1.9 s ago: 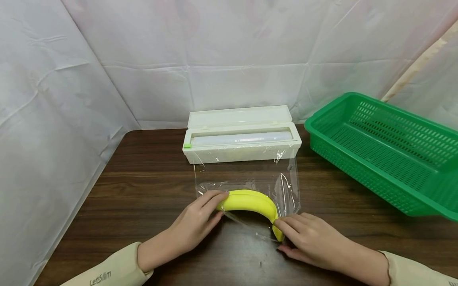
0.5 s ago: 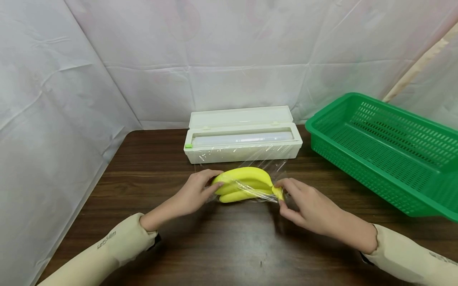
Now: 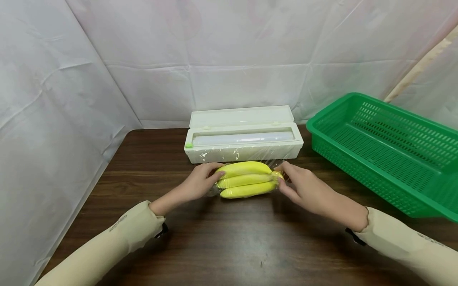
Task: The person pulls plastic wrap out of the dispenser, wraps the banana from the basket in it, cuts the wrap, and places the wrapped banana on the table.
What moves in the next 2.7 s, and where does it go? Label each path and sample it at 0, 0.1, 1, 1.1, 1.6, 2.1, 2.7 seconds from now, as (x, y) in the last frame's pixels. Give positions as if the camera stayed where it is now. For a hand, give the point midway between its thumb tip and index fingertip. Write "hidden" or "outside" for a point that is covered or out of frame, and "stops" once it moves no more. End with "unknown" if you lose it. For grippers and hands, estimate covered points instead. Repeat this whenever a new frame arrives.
left hand: (225, 169) (224, 168) (225, 164) (226, 163) (226, 163) (218, 159) (190, 152)
right hand: (276, 178) (276, 175) (279, 164) (280, 163) (279, 163) (270, 150) (251, 141)

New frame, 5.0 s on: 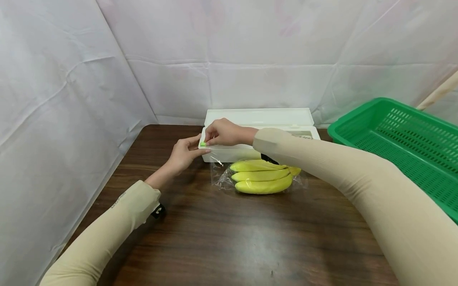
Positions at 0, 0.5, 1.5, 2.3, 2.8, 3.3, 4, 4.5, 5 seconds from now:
small green slide cutter: (203, 145) (204, 144) (205, 144) (207, 145) (208, 144) (210, 145) (216, 145) (218, 145) (220, 145)
right hand: (205, 145) (206, 146) (207, 146) (210, 146) (212, 146) (214, 146) (219, 146) (221, 146) (223, 147)

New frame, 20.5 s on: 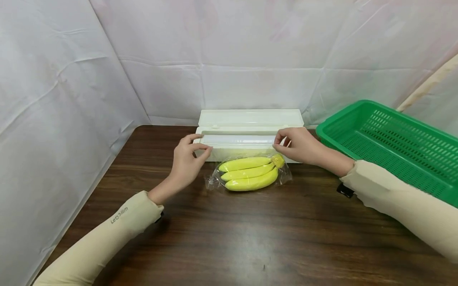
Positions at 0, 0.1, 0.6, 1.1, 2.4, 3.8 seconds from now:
yellow banana bunch: (250, 174) (250, 174) (251, 175) (251, 176) (251, 186) (256, 180)
clear plastic wrap sheet: (248, 168) (247, 168) (251, 173) (251, 174) (250, 184) (256, 178)
left hand: (210, 149) (216, 152) (238, 175) (239, 175) (248, 170) (229, 163)
right hand: (275, 148) (272, 150) (264, 165) (264, 170) (258, 170) (281, 176)

